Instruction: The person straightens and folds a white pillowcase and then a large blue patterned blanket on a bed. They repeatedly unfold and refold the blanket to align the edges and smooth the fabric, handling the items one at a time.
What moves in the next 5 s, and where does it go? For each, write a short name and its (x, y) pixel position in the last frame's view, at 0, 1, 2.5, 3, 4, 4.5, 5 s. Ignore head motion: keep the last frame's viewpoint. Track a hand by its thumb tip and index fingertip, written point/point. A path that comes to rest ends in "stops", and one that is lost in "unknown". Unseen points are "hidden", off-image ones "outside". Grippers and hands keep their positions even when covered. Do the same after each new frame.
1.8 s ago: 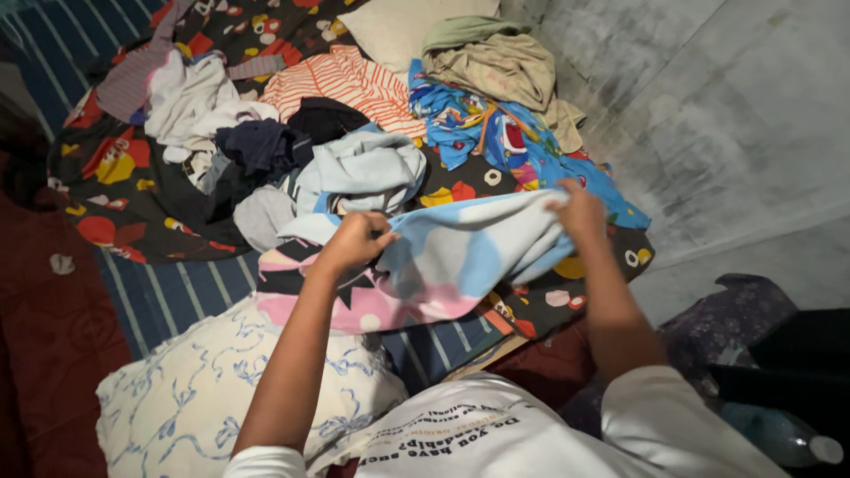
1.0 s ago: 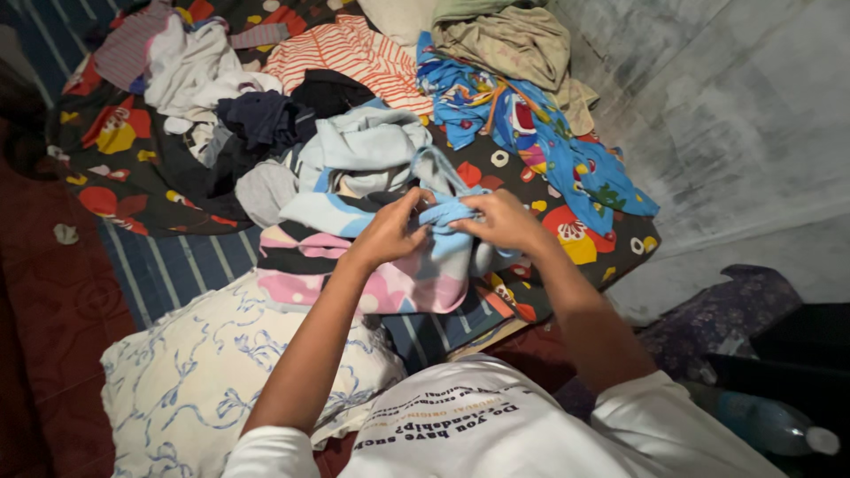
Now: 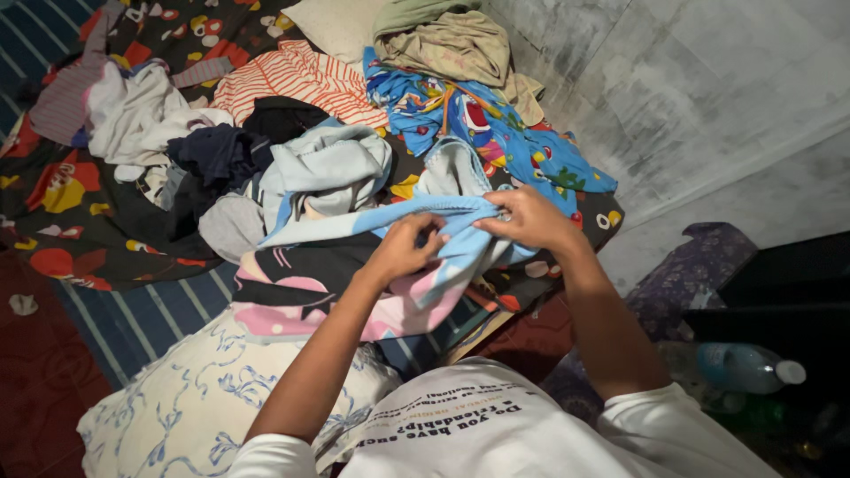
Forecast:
blue patterned fleece blanket: (379, 239) (392, 240) (387, 243) (381, 240) (378, 205) (456, 108) (440, 190)
left hand: (443, 240)/(441, 230) (400, 227)/(399, 226) (410, 260)/(416, 239) (412, 255)/(407, 230) (287, 126)/(284, 117) (307, 70)/(307, 57) (396, 177)/(390, 181)
right hand: (480, 226)/(480, 215) (506, 193)/(511, 185) (511, 250)/(516, 237) (498, 235)/(500, 224) (495, 126)/(500, 123) outside (525, 154)/(533, 148)

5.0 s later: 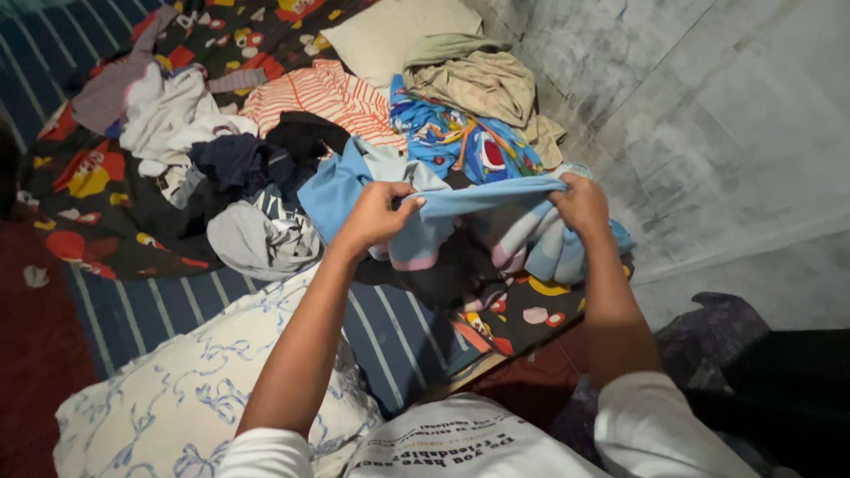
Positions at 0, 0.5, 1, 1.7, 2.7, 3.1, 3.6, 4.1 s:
blue patterned fleece blanket: (458, 219) (449, 215) (445, 229) (464, 237) (458, 241) (448, 245) (451, 241) (443, 251)
left hand: (419, 203)/(412, 206) (437, 229)/(437, 230) (452, 252)/(435, 240) (406, 245)/(405, 229) (391, 217)/(391, 200) (383, 215)/(387, 199) (444, 294)/(447, 278) (433, 234)/(433, 227)
right hand: (546, 195)/(555, 190) (434, 245)/(427, 206) (461, 227)/(461, 213) (536, 190)/(539, 183) (518, 197)/(521, 189) (496, 213)/(499, 202) (528, 213)/(529, 217) (456, 274)/(460, 222)

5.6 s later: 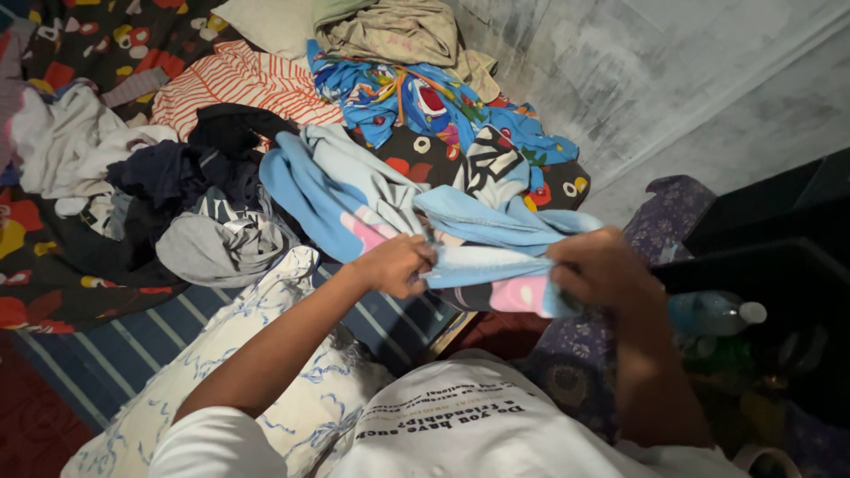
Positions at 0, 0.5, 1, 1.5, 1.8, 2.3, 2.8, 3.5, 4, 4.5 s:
blue patterned fleece blanket: (432, 223) (432, 226) (432, 227) (439, 221) (449, 220) stops
left hand: (415, 287)/(414, 278) (379, 250)/(380, 253) (416, 261)/(430, 254) (439, 269)/(448, 257) (447, 259)/(457, 253) (451, 272)/(448, 271) (443, 290)/(445, 285) (445, 257)/(455, 257) (455, 273)/(455, 273) (457, 267)/(458, 266)
right hand: (559, 270)/(557, 260) (555, 292)/(554, 281) (535, 306)/(538, 306) (562, 272)/(552, 265) (568, 288)/(560, 280) (565, 297)/(555, 290) (557, 300)/(546, 296) (563, 290)/(554, 284) (560, 292)/(551, 284) (568, 298)/(560, 290)

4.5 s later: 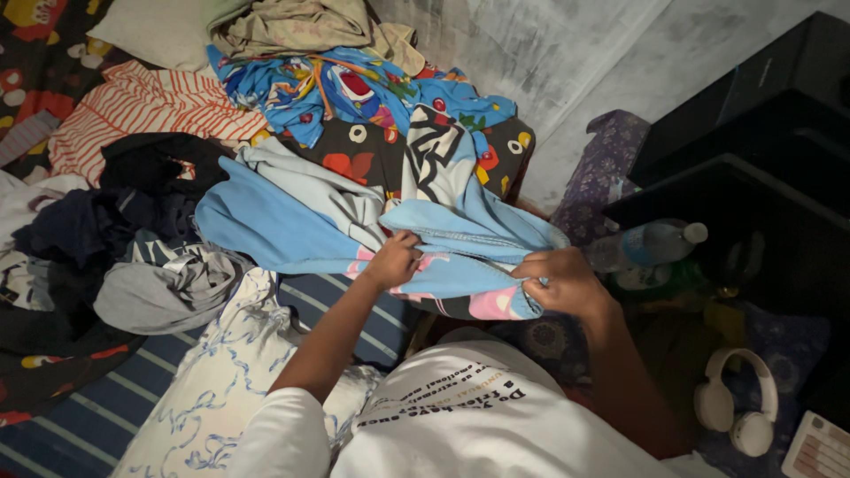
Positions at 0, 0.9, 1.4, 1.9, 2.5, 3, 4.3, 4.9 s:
blue patterned fleece blanket: (392, 226) (355, 243) (397, 230) (396, 230) (292, 167) (272, 256) (325, 239) (333, 238)
left hand: (416, 264)/(417, 263) (347, 298)/(347, 300) (393, 252)/(400, 248) (394, 266)/(394, 262) (51, 105)/(65, 116) (180, 288)/(191, 292) (353, 303)/(354, 295) (369, 299)/(379, 294)
right hand: (525, 280)/(516, 274) (479, 258)/(468, 251) (510, 320)/(501, 319) (523, 305)/(516, 299) (394, 99)/(387, 84) (390, 214)/(379, 203) (476, 278)/(457, 275) (488, 277)/(473, 276)

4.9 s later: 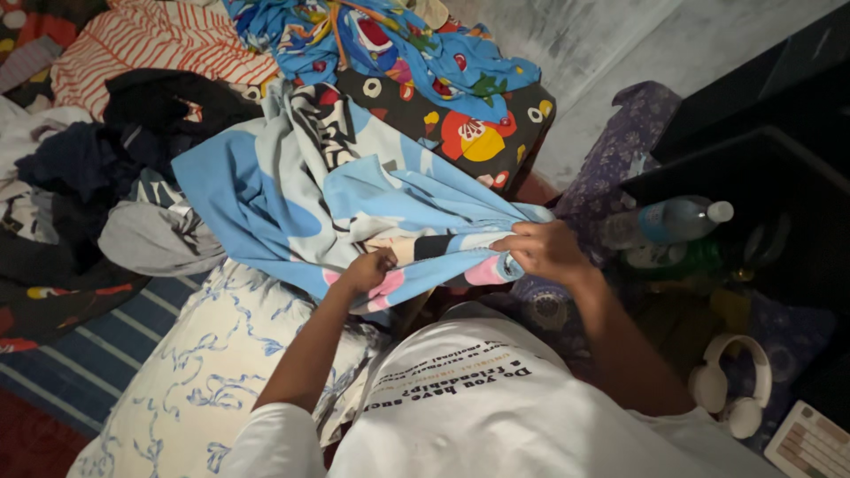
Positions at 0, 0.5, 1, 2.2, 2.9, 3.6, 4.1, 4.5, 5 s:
blue patterned fleece blanket: (352, 199) (345, 202) (343, 193) (330, 35) (292, 97) (329, 160) (302, 186) (309, 184) (324, 189)
left hand: (384, 265)/(394, 261) (346, 214)/(348, 217) (373, 250)/(371, 241) (138, 133)/(92, 129) outside/(2, 184) (218, 208)/(209, 216) (281, 187)/(279, 182) (314, 205)/(314, 201) (365, 257)/(362, 243)
right hand: (511, 247)/(496, 245) (528, 233)/(508, 227) (519, 202)/(502, 201) unknown

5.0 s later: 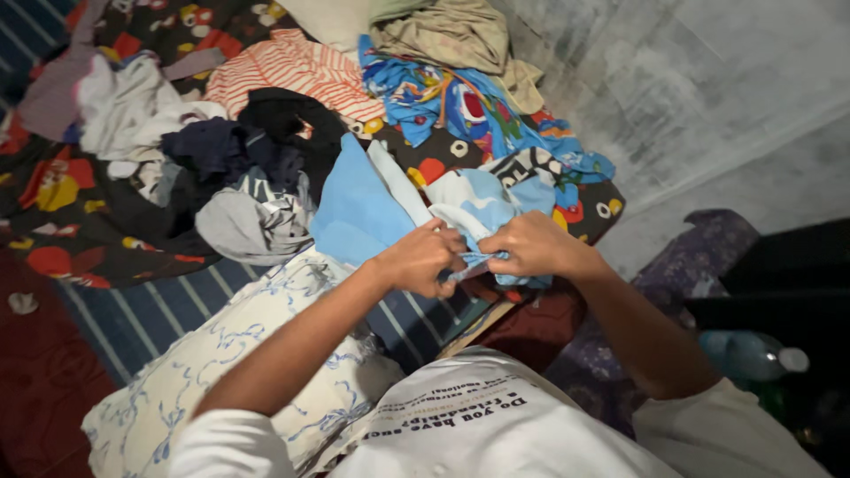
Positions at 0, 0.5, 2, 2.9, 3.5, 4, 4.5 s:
blue patterned fleece blanket: (432, 219) (450, 231) (473, 245) (406, 259) (411, 254) (407, 234) (418, 244)
left hand: (447, 288)/(447, 276) (437, 282)/(439, 275) (440, 284)/(447, 282) (336, 360)/(331, 357) (361, 304)/(356, 298) (457, 281)/(470, 264) (333, 249)/(328, 238)
right hand: (491, 264)/(495, 255) (508, 245)/(507, 239) (547, 323)/(549, 320) (489, 291)/(491, 287) (510, 302)/(514, 293) (497, 274)/(504, 271) (486, 244)/(489, 237)

